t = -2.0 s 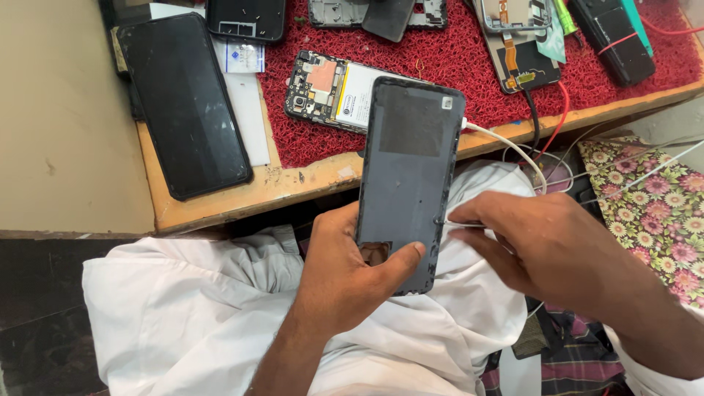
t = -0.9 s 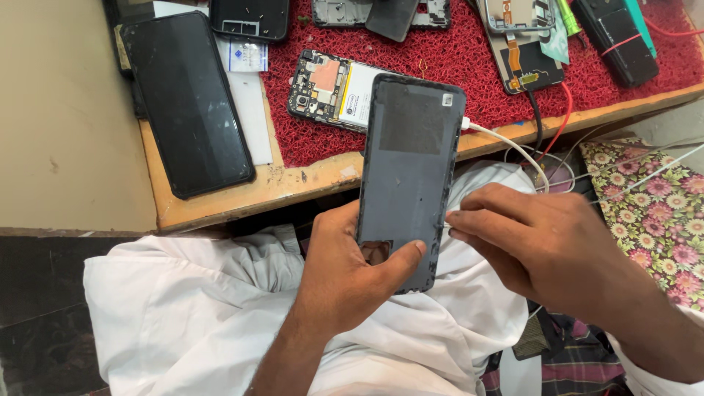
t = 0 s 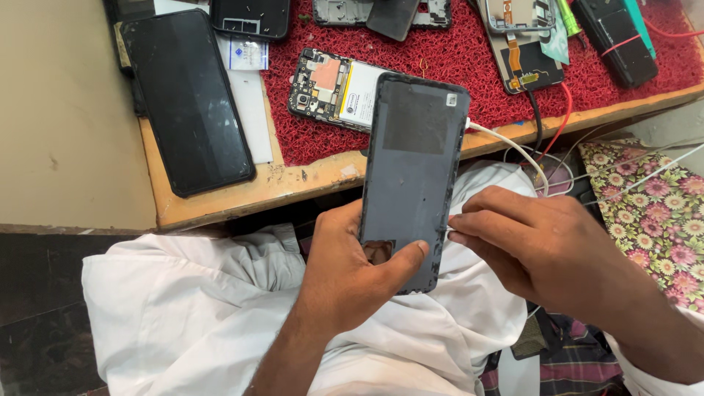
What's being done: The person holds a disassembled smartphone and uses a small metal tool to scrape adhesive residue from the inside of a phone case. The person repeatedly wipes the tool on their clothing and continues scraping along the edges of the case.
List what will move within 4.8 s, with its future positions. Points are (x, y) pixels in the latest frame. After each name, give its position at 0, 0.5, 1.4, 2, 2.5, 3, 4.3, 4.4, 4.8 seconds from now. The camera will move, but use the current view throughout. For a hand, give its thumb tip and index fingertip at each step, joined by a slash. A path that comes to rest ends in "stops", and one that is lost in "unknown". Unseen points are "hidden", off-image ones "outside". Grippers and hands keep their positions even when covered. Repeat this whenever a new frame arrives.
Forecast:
gray phone back cover: (412, 183) (411, 183) (412, 183) (412, 181) (411, 179) (405, 179) (392, 185) (394, 190) (451, 331)
metal tweezers: (449, 229) (447, 230) (449, 234) (448, 230) (448, 231) (445, 230) hidden hidden (492, 225)
left hand: (421, 247)/(420, 222) (419, 248)/(417, 228) (420, 248)/(419, 223) (420, 246)/(418, 219) (421, 243)/(419, 219) (418, 241)/(415, 218) (416, 251)/(411, 217) (413, 255)/(409, 217) (409, 361)/(441, 315)

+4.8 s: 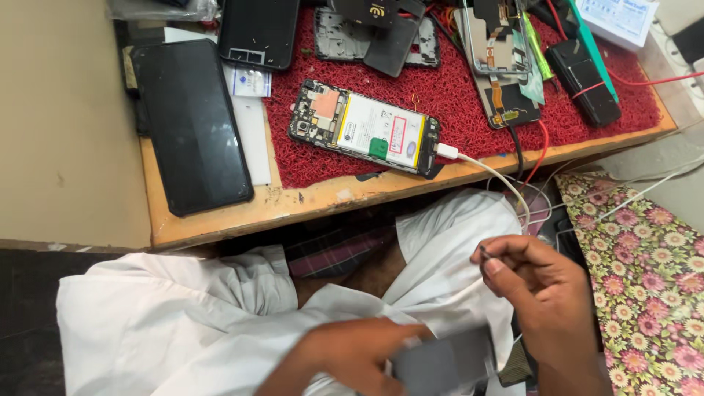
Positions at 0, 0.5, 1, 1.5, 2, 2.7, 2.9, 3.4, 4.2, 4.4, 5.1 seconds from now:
gray phone back cover: (444, 361) (407, 377) (407, 377) (407, 377) (407, 377) (407, 377) (407, 377) (407, 377) (435, 366) (426, 337) (353, 131)
metal tweezers: (485, 254) (460, 255) (435, 255) (433, 234) (423, 248) (414, 261) (424, 261) (457, 258) (513, 253) (509, 229) (494, 134)
left hand: (405, 393)/(436, 344) (435, 300)/(431, 277) (410, 247)/(414, 227) (452, 279)/(446, 233) (337, 273)/(330, 258) (329, 313)/(312, 304) (317, 337)/(303, 291) (327, 269)/(325, 272) (430, 348)/(431, 317) (409, 330)/(416, 321) (131, 125)/(234, 44)
right hand: (489, 264)/(485, 253) (445, 252)/(431, 254) (430, 232)/(416, 232) (487, 207)/(465, 209) (492, 278)/(472, 274) (419, 266)/(415, 260) (423, 250)/(418, 248) (440, 250)/(428, 249) (496, 246)/(497, 237) (551, 230)/(591, 189) (428, 109)/(425, 97)

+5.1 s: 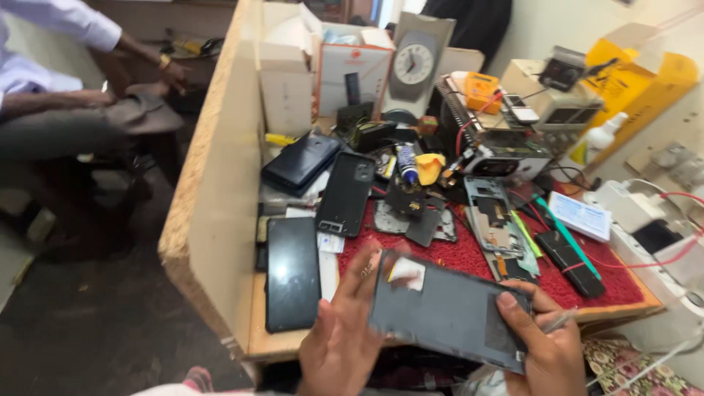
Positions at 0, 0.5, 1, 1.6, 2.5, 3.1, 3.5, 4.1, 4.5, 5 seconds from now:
gray phone back cover: (451, 312) (385, 281) (384, 287) (387, 298) (377, 301) (354, 309) (345, 309) (340, 323) (337, 334) (334, 332)
metal tweezers: (556, 323) (505, 363) outside outside outside outside outside outside outside outside
left hand: (329, 302)/(378, 249) (313, 266)/(390, 230) (312, 274)/(400, 239) (321, 295)/(400, 248) (314, 309)/(395, 253) (302, 339)/(376, 254) (293, 349)/(366, 256) (311, 373)/(359, 249) (315, 375)/(351, 255) (291, 387)/(349, 267)
right hand: (497, 295)/(491, 284) (483, 369)/(478, 347) outside/(436, 382) outside/(439, 382) outside/(431, 395) outside/(420, 395) outside/(422, 387) outside/(418, 390) outside outside

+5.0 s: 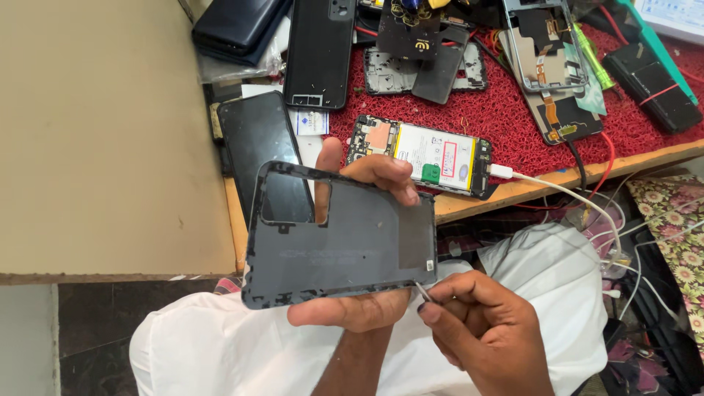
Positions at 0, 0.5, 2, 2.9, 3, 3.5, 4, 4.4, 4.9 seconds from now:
gray phone back cover: (341, 236) (343, 237) (347, 318) (344, 304) (346, 299) (356, 301) (372, 310) (379, 318) (392, 334)
metal tweezers: (430, 300) (420, 296) (415, 312) (424, 321) (417, 314) (419, 308) (433, 337) (428, 334) (477, 363)
left hand: (282, 329)/(338, 162) (295, 324)/(327, 149) outside/(327, 201) (369, 340)/(329, 195) (370, 287)/(344, 199) (288, 270)/(367, 226) (284, 289)/(386, 253) (292, 294)/(389, 258) (306, 280)/(403, 266)
right hand: (423, 305)/(429, 296) (432, 303)/(413, 313) (426, 328)/(427, 312) (426, 335)/(425, 329) (429, 318)/(419, 321) (419, 312)/(419, 299) (413, 344)/(418, 329) (415, 344)/(420, 329) (448, 382)/(451, 377)

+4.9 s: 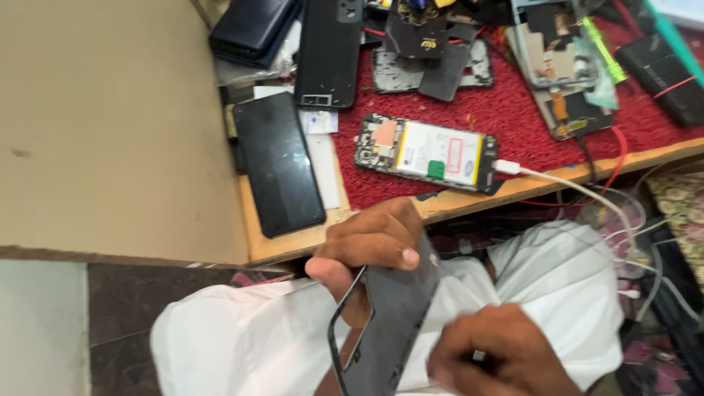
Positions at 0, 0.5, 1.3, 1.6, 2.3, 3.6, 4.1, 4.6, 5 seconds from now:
gray phone back cover: (387, 321) (405, 308) (390, 288) (396, 282) (413, 285) (395, 300) (437, 258) (431, 252) (455, 255)
metal tweezers: (477, 355) (464, 287) (503, 343) (501, 343) (485, 345) (535, 275) (520, 295) (532, 282) (512, 270)
left hand: (307, 269)/(399, 257) (419, 230)/(452, 241) (462, 354)/(474, 339) (460, 350)/(473, 341) (462, 346)/(454, 341) (429, 235)/(451, 228) (392, 253)/(452, 222) (447, 259)/(451, 256) (474, 275)/(472, 269)
right hand: (448, 373)/(451, 369) (471, 302)/(467, 290) (487, 352)/(511, 351) (492, 352)/(509, 349) (489, 350)/(500, 343) (506, 275)/(503, 263) (502, 286)/(489, 303) (503, 281)/(499, 271) (486, 263)/(488, 253)

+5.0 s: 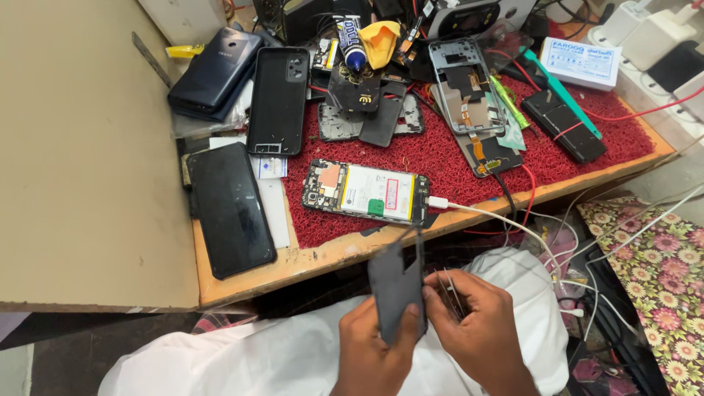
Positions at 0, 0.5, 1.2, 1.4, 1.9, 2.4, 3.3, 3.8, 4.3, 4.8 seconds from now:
gray phone back cover: (397, 288) (414, 288) (366, 280) (362, 261) (376, 255) (405, 284) (432, 303) (432, 294) (412, 293) (372, 295)
metal tweezers: (452, 299) (447, 297) (584, 279) (499, 278) (390, 282) (409, 274) (413, 294) (431, 300) (472, 274) (512, 294)
left hand: (415, 306)/(414, 301) (413, 318)/(418, 300) (325, 265)/(380, 242) (307, 243)/(377, 215) (323, 241)/(385, 201) (357, 245)/(417, 224) (397, 262)/(457, 293) (393, 256)/(451, 286) (370, 257)/(432, 254) (306, 267)/(362, 223)
right hand: (428, 294)/(430, 285) (432, 300)/(433, 291) (569, 216)/(551, 202) (487, 293)/(483, 268) (393, 299)/(385, 268) (423, 300)/(391, 268) (444, 307)/(419, 280) (449, 312)/(435, 292) (472, 285)/(462, 265) (561, 230)/(542, 228)

